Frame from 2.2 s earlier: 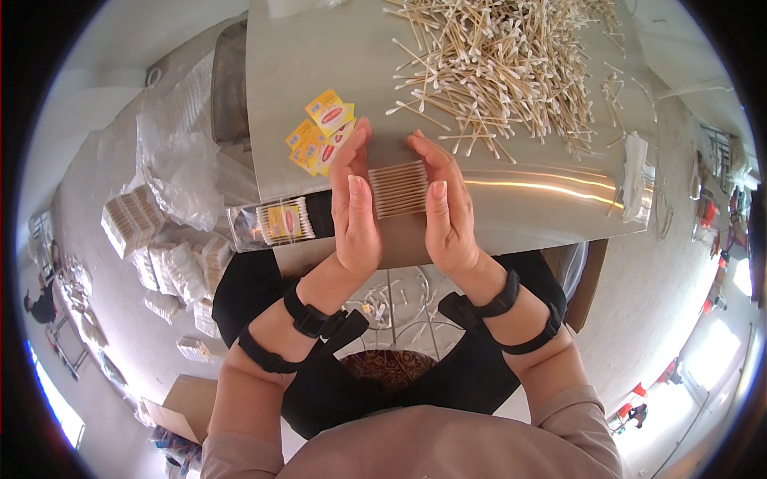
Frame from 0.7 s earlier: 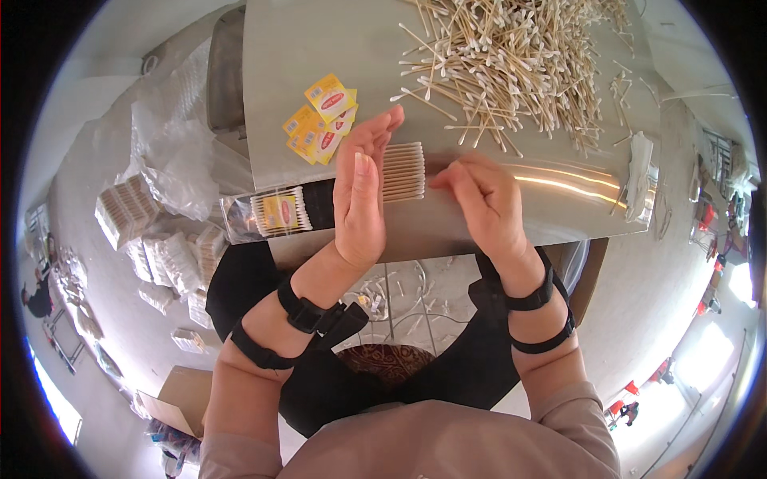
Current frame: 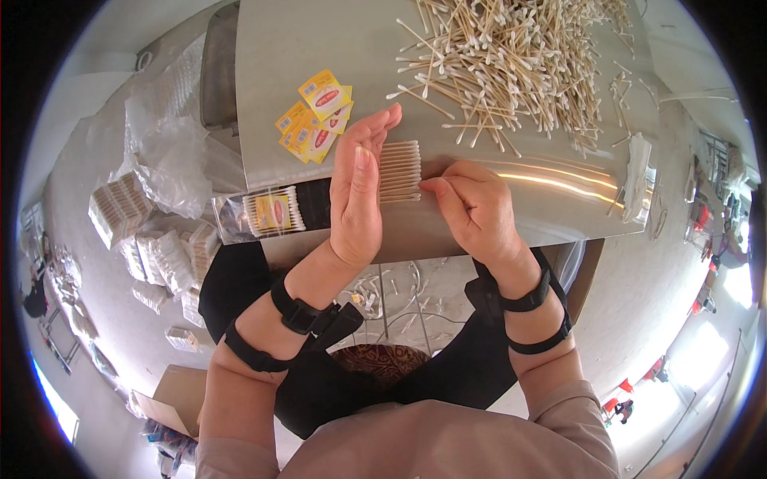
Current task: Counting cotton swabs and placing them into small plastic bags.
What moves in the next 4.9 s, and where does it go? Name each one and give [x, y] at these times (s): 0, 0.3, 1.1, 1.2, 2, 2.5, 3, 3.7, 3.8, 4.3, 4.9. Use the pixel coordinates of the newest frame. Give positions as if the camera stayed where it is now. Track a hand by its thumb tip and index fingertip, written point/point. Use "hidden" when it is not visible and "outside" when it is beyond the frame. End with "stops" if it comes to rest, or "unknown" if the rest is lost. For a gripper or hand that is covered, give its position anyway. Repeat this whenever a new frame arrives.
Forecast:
first bunch of cotton swabs: [394, 171] [394, 171] [395, 172] [395, 173] [395, 174] [397, 177] [397, 179] [394, 174] [390, 173] [376, 171] [363, 168]
right hand: [432, 189]/[436, 195] [433, 187]/[430, 189] [431, 177]/[427, 177] [432, 173]/[427, 173] [431, 160]/[424, 156] [417, 144]/[419, 142] [425, 151]/[422, 143] [395, 192]/[406, 140] [397, 187]/[406, 139] [399, 174]/[402, 129] [381, 185]/[382, 142]

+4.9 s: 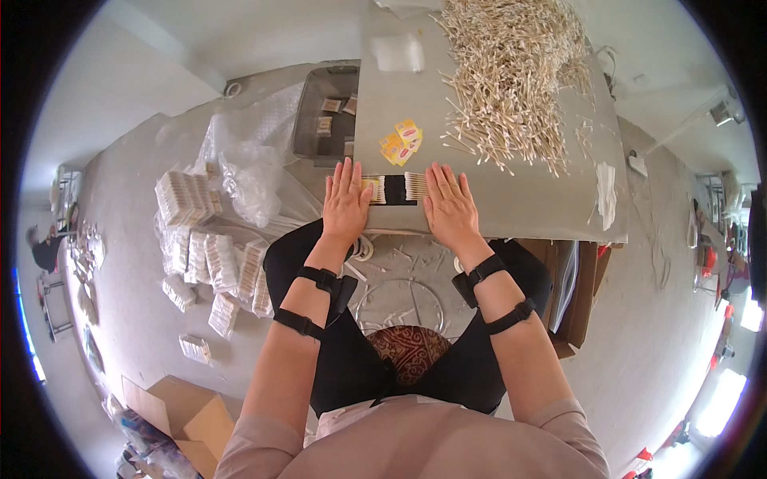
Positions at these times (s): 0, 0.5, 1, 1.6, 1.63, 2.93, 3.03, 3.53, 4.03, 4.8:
first bunch of cotton swabs: [418, 186] [403, 189] [388, 193] [385, 191] [386, 191] hidden hidden hidden hidden hidden

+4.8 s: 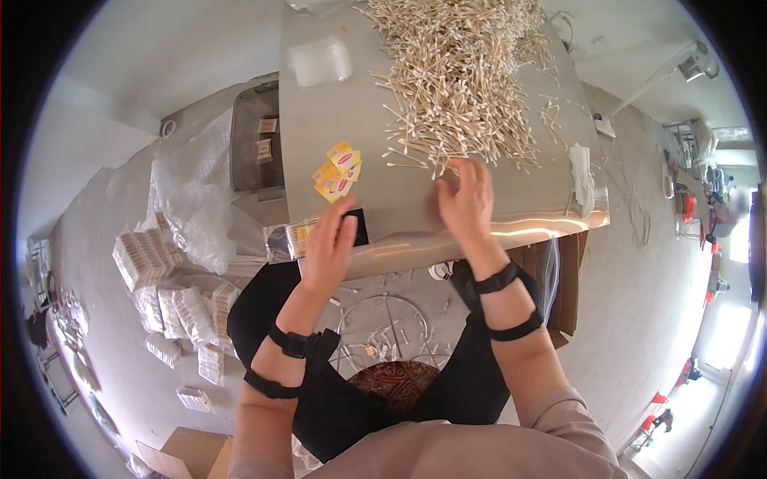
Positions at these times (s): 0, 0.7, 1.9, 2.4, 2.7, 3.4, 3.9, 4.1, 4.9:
second bunch of cotton swabs: [453, 169] [397, 185] [397, 194] [390, 200] [402, 202] [391, 201] stops
left hand: [345, 220]/[344, 199] [381, 195]/[377, 175] [371, 201]/[369, 195] [372, 192]/[372, 186] [385, 205]/[384, 198] [374, 193]/[371, 189] [377, 196]/[377, 193] [376, 196]/[377, 192] [371, 203]/[371, 196]
right hand: [437, 184]/[446, 163] [410, 196]/[409, 189] [419, 191]/[419, 188] [412, 200]/[409, 196] [425, 183]/[421, 178] [418, 194]/[413, 191] [410, 188]/[404, 183] [410, 189]/[404, 186] [412, 191]/[411, 188]

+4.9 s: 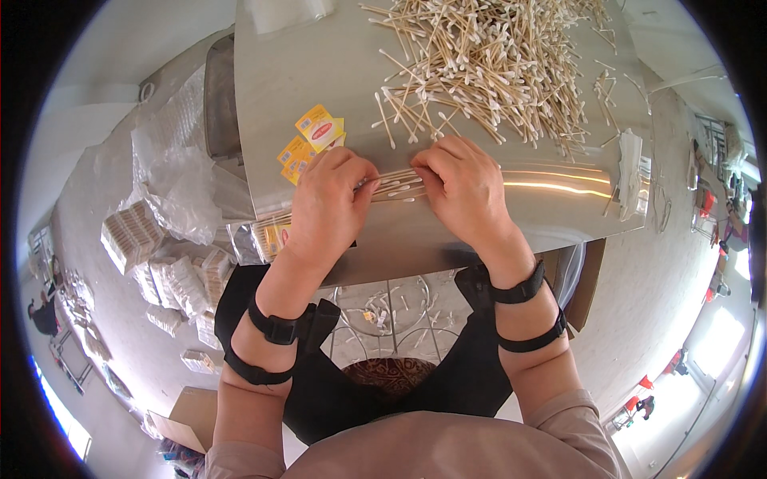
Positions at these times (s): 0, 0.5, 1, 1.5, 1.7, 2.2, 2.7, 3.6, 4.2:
left hand: [368, 184]/[367, 176] [337, 162]/[366, 154] [320, 163]/[358, 147] [327, 168]/[367, 146] [322, 168]/[358, 139] [334, 170]/[373, 140] [382, 173]/[392, 148] [353, 165]/[381, 145] [345, 189]/[367, 146]
right hand: [425, 169]/[423, 167] [434, 168]/[428, 159] [428, 162]/[423, 156] [422, 172]/[416, 166] [441, 159]/[437, 156] [459, 168]/[426, 146] [443, 187]/[439, 180] [427, 206]/[431, 200] [422, 183]/[409, 157]

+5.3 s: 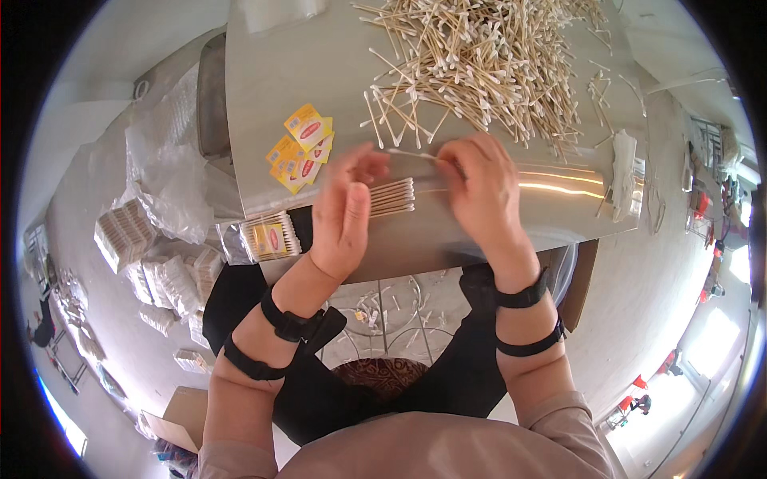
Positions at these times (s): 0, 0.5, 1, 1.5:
single cotton swab: [415, 154] [385, 170] [374, 181] [374, 181]
single cotton swab: hidden hidden [395, 161] [384, 172]
left hand: [367, 186]/[376, 151] [339, 168]/[358, 140] [322, 162]/[347, 129] [326, 159]/[352, 119]
right hand: [446, 160]/[449, 158] [395, 169]/[393, 164] [408, 163]/[404, 158] [410, 154]/[401, 151]

